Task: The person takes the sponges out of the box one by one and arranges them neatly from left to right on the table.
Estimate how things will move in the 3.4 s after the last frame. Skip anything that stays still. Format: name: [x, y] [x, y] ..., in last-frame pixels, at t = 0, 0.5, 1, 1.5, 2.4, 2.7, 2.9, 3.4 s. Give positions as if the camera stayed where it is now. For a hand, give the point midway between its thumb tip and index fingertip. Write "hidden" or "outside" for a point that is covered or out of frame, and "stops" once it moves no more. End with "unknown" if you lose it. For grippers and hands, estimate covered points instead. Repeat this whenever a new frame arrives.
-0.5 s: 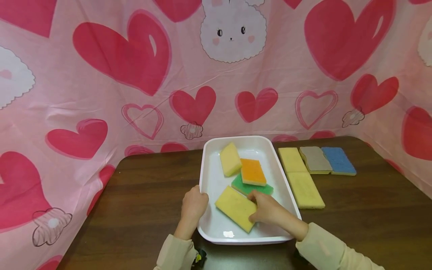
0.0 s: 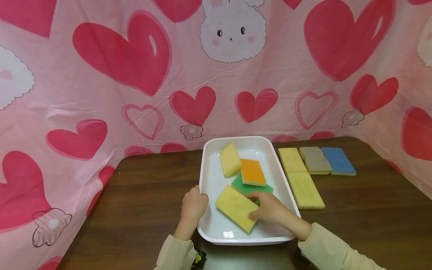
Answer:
large yellow sponge: [238, 208] [240, 208] [243, 202] [249, 193] [275, 174] [284, 171] [290, 171] [304, 170]
right hand: [247, 210] [249, 207] [253, 202] [261, 195] [289, 178] [300, 175] [306, 174] [322, 175]

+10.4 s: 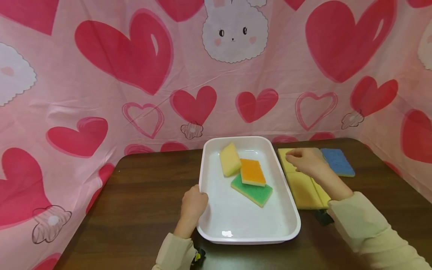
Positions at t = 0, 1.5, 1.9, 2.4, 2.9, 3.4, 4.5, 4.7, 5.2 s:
orange-topped sponge: [252, 172] [252, 172] [252, 172] [251, 172] [250, 169] [249, 169] [250, 161] [251, 157] [256, 148]
right hand: [289, 156] [260, 174] [260, 176] [259, 175] [257, 173] [257, 171] [261, 162] [262, 158] [268, 148]

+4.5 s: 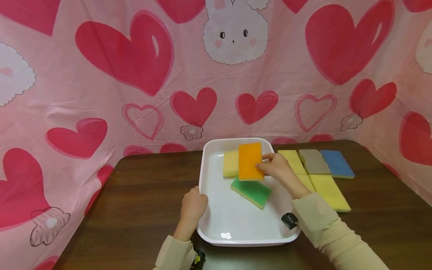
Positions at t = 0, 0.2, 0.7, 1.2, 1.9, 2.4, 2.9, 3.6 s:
orange-topped sponge: [250, 162] [252, 158] [257, 149] [267, 149] [292, 157] [310, 161] [330, 165] [349, 175]
right hand: [261, 163] [262, 160] [268, 150] [277, 149] [303, 156] [325, 162] [349, 168] [371, 176]

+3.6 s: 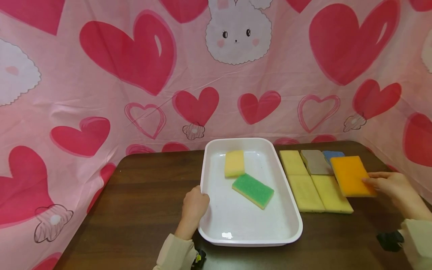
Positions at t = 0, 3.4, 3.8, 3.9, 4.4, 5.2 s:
orange-topped sponge: [352, 176] hidden [359, 196] stops

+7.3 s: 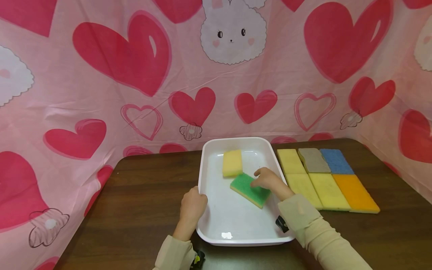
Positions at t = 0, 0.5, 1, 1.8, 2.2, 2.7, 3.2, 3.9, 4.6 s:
green-topped sponge: [250, 190] [250, 190] [250, 191] [250, 191] [249, 191] [248, 185] [248, 178] [247, 170] [254, 168]
small yellow sponge: [232, 164] [232, 164] [232, 164] [232, 164] [232, 164] [234, 160] [237, 157] [265, 152] [265, 152]
right hand: [255, 183] [256, 187] [257, 188] [256, 189] [254, 186] [255, 181] [256, 176] [256, 169] [265, 167]

